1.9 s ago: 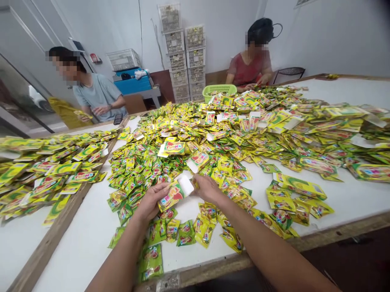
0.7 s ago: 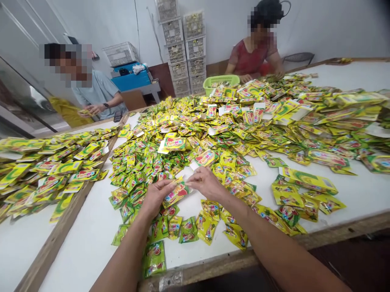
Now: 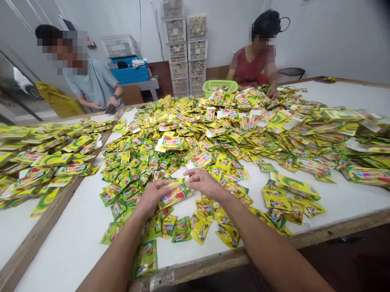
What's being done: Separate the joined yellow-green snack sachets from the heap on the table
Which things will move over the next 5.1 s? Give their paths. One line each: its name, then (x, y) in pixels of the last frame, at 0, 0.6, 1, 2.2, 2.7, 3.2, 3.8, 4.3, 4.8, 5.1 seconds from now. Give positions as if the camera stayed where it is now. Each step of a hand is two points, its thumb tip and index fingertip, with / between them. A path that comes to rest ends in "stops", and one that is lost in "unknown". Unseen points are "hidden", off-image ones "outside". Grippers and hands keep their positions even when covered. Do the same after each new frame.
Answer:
yellow snack box: (174, 194) (168, 190) (170, 193) (175, 186) (110, 171) hidden hidden hidden hidden hidden
yellow snack box: (202, 160) (202, 160) (202, 160) hidden (196, 176) (166, 179) (167, 182) (171, 193) (167, 194) (164, 193)
yellow snack sachet: hidden (194, 174) (189, 188) hidden hidden hidden hidden hidden hidden hidden
green snack sachet: hidden hidden hidden hidden hidden hidden (194, 171) (191, 184) (185, 183) (182, 182)
left hand: (176, 187)/(176, 184) (170, 184)/(166, 184) (176, 189)/(173, 185) (175, 181)/(173, 179) (118, 172)/(109, 170) (175, 182)/(178, 186) (171, 182)/(173, 181) (174, 189)/(176, 187) (171, 188)/(175, 188) (170, 187)/(173, 185)
right hand: (186, 185)/(188, 191) (191, 178)/(190, 175) (187, 190)/(187, 189) (183, 181)/(182, 168) (196, 180)/(194, 162) (182, 173)/(179, 178) (198, 177)/(197, 171) (191, 183)/(184, 179) (181, 178)/(183, 178) (189, 172)/(191, 160)

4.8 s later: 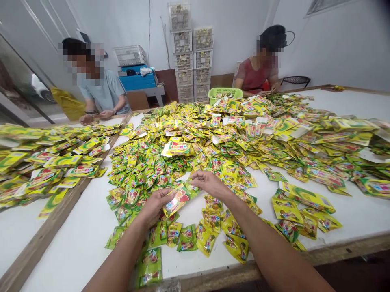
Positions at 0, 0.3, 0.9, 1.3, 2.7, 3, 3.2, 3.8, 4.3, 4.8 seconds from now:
yellow snack sachet: hidden (198, 173) (189, 183) (191, 190) hidden hidden hidden hidden hidden hidden
small bunch of snack sachets: hidden hidden hidden hidden hidden hidden hidden hidden (189, 190) (197, 186)
left hand: (178, 194)/(182, 194) (177, 193)/(180, 191) (175, 192)/(177, 188) (175, 194)/(179, 189) (180, 194)/(184, 189) (180, 194)/(183, 192) (180, 198)/(182, 194) (142, 178)/(141, 178) (194, 190)/(184, 198) (188, 189)/(186, 190)
right hand: (188, 184)/(190, 184) (195, 178)/(197, 166) (190, 180)/(197, 181) (190, 187)/(197, 185) (189, 191)/(187, 192) (179, 201)/(187, 196) (178, 195)/(181, 192) (198, 188)/(191, 186) (188, 186)/(187, 184) (195, 181)/(196, 184)

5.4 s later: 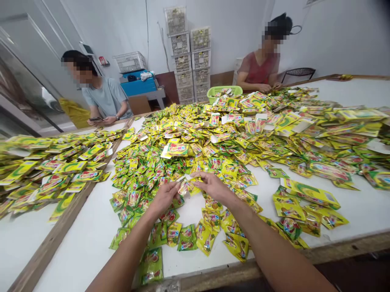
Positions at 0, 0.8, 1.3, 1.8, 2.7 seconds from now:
yellow snack box: (176, 149) (176, 149) (178, 149) (174, 182) (180, 197)
small bunch of snack sachets: (188, 186) (187, 186) (203, 176) (207, 172) hidden
left hand: (181, 183)/(180, 194) (188, 185)/(180, 187) (177, 143)/(179, 153) (176, 181)/(169, 188) (181, 192)/(184, 192)
right hand: (191, 183)/(188, 182) (188, 183)/(188, 185) (199, 172)/(202, 172) (202, 168)/(203, 167) (188, 184)/(187, 182)

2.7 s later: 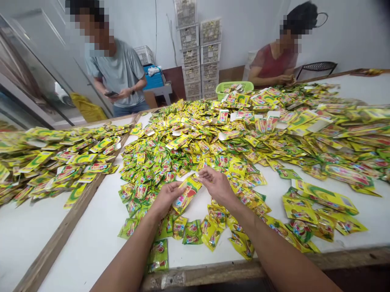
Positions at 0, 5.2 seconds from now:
left hand: (188, 188)/(191, 188) (212, 208)/(208, 200)
right hand: (195, 180)/(194, 178) (233, 249)/(229, 240)

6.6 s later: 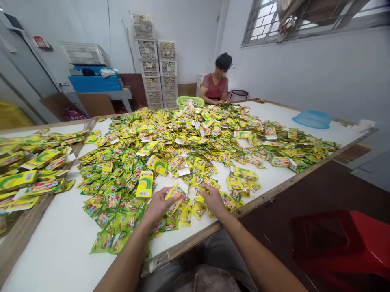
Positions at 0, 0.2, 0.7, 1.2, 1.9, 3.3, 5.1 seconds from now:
yellow snack box: (175, 197) (179, 199) (178, 204) (176, 206) (176, 204) (167, 193) (161, 196)
left hand: (180, 195)/(180, 194) (184, 202)/(186, 197) (184, 199)/(187, 194) (183, 201)/(186, 198) (181, 198)/(185, 194) (172, 185)/(169, 180) (168, 194)/(167, 192)
right hand: (198, 188)/(197, 187) (192, 187)/(192, 186) (186, 190)/(185, 190) (190, 195)/(185, 185) (193, 190)/(193, 185) (181, 180)/(187, 183) (171, 190)/(167, 191)

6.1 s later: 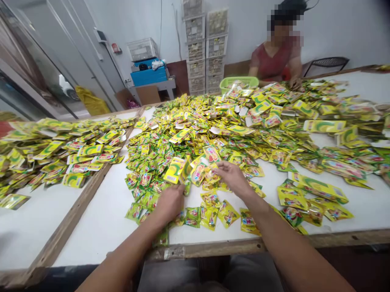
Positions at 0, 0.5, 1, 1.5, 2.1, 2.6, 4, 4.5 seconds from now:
yellow snack box: (175, 170) (175, 170) (175, 170) (184, 169) (178, 175) (180, 167) stops
yellow snack box: (199, 172) (199, 172) (199, 172) (199, 172) (202, 176) (204, 179) (192, 187) (193, 186)
yellow-green sachet bunch: (211, 173) (199, 180) (199, 179) (215, 169) (204, 180) (215, 161) (206, 164) (203, 166)
left hand: (183, 197)/(186, 192) (196, 183)/(193, 179) (201, 181)/(193, 178) (182, 168)/(180, 165) (183, 180)/(176, 191) (188, 179)/(185, 176) (197, 186)/(199, 180) (196, 183)/(197, 179)
right hand: (211, 168)/(216, 169) (203, 173)/(208, 175) unknown

